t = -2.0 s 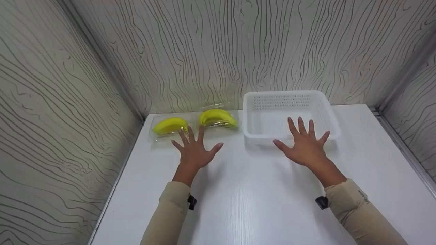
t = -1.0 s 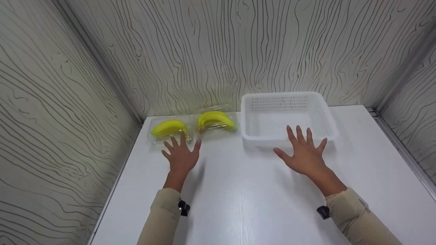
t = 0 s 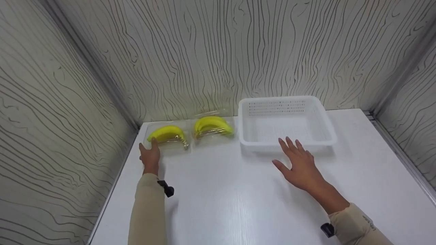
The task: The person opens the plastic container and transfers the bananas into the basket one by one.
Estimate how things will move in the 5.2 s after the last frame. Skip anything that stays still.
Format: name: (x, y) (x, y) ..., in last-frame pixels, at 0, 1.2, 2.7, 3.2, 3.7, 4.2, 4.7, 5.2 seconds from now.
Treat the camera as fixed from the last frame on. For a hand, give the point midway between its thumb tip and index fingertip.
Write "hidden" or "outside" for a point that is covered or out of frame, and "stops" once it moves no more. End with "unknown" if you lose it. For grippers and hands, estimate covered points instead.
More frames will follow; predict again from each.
clear plastic clamshell container with a banana: (168, 137) (166, 146) (171, 160) (172, 163) (176, 167) (182, 171) (196, 174) (217, 177)
left hand: (152, 148) (151, 157) (154, 167) (157, 171) (160, 175) (167, 179) (182, 181) (201, 182)
right hand: (282, 156) (239, 168) (193, 160) (195, 162) (199, 166) (207, 171) (221, 175) (243, 179)

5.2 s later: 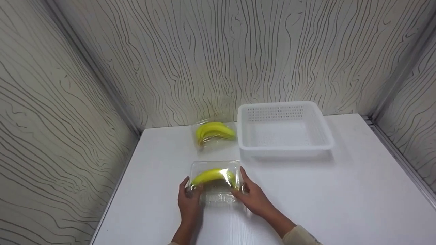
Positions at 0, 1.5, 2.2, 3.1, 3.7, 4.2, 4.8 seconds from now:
clear plastic clamshell container with a banana: (215, 181) (230, 181) stops
left hand: (200, 186) (215, 184) (215, 183) (216, 184) (217, 183) (216, 184) (217, 190)
right hand: (242, 184) (258, 183) stops

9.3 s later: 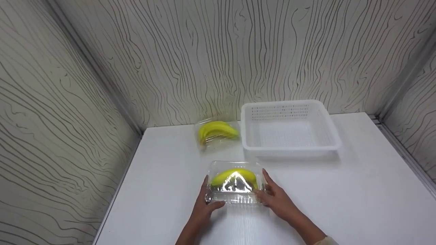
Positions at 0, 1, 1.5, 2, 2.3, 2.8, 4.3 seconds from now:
right hand: (265, 185) (236, 188) stops

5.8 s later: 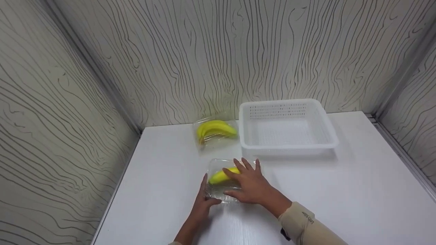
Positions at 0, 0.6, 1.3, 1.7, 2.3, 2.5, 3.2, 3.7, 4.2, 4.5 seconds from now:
right hand: (229, 185) (230, 185) (230, 185) (230, 186) (233, 187) (234, 188) (243, 189) stops

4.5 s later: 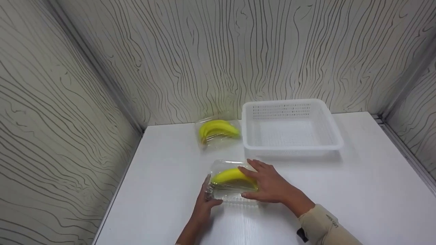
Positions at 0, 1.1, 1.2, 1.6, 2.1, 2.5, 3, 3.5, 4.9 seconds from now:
right hand: (245, 187) (246, 185) (246, 185) (246, 184) (245, 185) (246, 186) (245, 185) (245, 184) (256, 157)

